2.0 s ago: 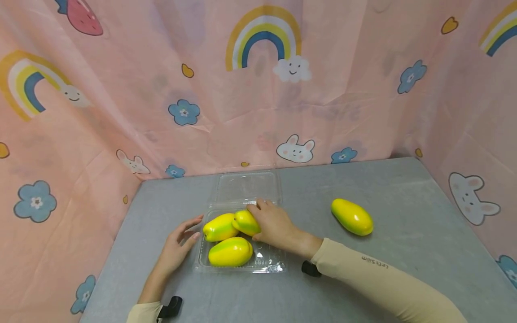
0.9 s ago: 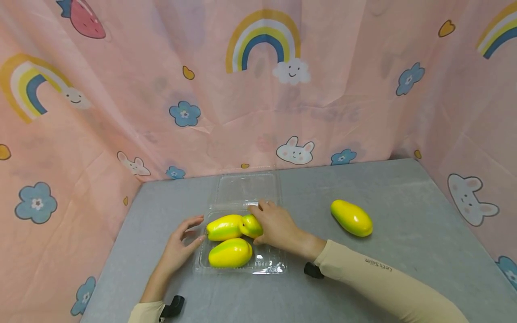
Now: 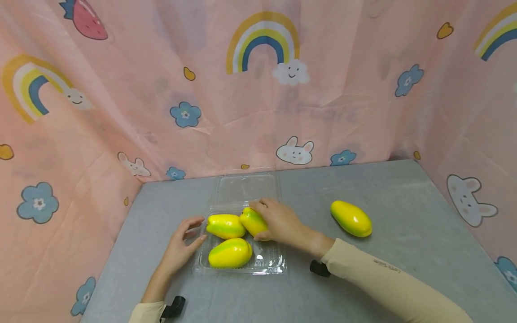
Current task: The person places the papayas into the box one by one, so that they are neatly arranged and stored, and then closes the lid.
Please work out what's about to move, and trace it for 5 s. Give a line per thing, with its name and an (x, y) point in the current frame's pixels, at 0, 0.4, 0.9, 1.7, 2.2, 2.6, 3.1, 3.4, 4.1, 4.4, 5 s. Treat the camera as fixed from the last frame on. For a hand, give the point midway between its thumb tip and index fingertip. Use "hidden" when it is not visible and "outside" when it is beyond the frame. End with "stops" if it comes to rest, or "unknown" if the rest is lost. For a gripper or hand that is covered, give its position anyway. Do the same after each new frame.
yellow-green papaya: (351, 219) (351, 219) (351, 219) (351, 219) (344, 218) (324, 216) (286, 218) (265, 226) (256, 247) stops
right hand: (259, 221) (272, 215) (312, 202) (348, 211) (341, 210) (323, 209) (288, 213) (269, 222) (260, 245) (263, 247) (265, 248)

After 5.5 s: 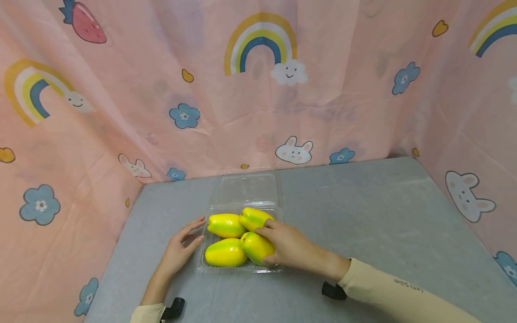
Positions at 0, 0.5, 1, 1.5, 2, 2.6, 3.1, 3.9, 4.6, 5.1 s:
clear plastic clamshell box: (243, 230) (243, 230) (243, 230) (243, 230) (243, 230) (243, 230) (243, 230) (242, 224) (240, 218) (237, 224)
left hand: (214, 228) (214, 229) (215, 228) (215, 227) (207, 213) (213, 192) (219, 191) (216, 187) (206, 182) (195, 186)
right hand: (265, 247) (266, 246) (269, 242) (270, 241) (277, 206) (287, 178) (286, 180) (283, 174) stops

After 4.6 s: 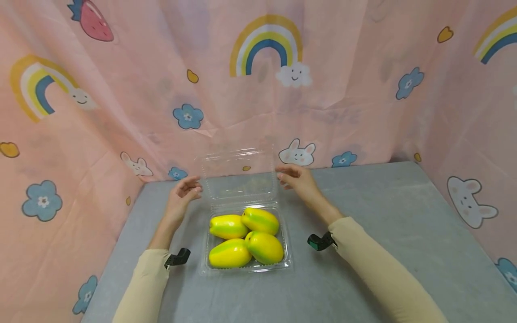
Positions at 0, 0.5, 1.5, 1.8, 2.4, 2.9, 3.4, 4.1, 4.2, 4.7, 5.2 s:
clear plastic clamshell box: (244, 219) (243, 224) (244, 237) (244, 238) (245, 238) (245, 237) (245, 233) (244, 229) stops
yellow-green papaya: (261, 222) (261, 222) (261, 222) (261, 222) (261, 221) (261, 220) (261, 217) (261, 213) stops
yellow-green papaya: (264, 248) (264, 248) (264, 248) (264, 248) (264, 246) (264, 247) (263, 242) (264, 237) stops
yellow-green papaya: (229, 227) (229, 227) (229, 227) (229, 227) (228, 228) (228, 226) (229, 222) (229, 217) stops
yellow-green papaya: (230, 254) (230, 254) (230, 254) (230, 254) (229, 253) (229, 252) (230, 247) (230, 242) stops
left hand: (208, 182) (198, 186) (209, 234) (212, 238) (215, 246) (213, 249) (214, 244) (215, 241) (215, 240) (214, 237) (214, 236)
right hand: (284, 171) (287, 174) (284, 224) (284, 224) (290, 236) (290, 240) (290, 236) (290, 231) stops

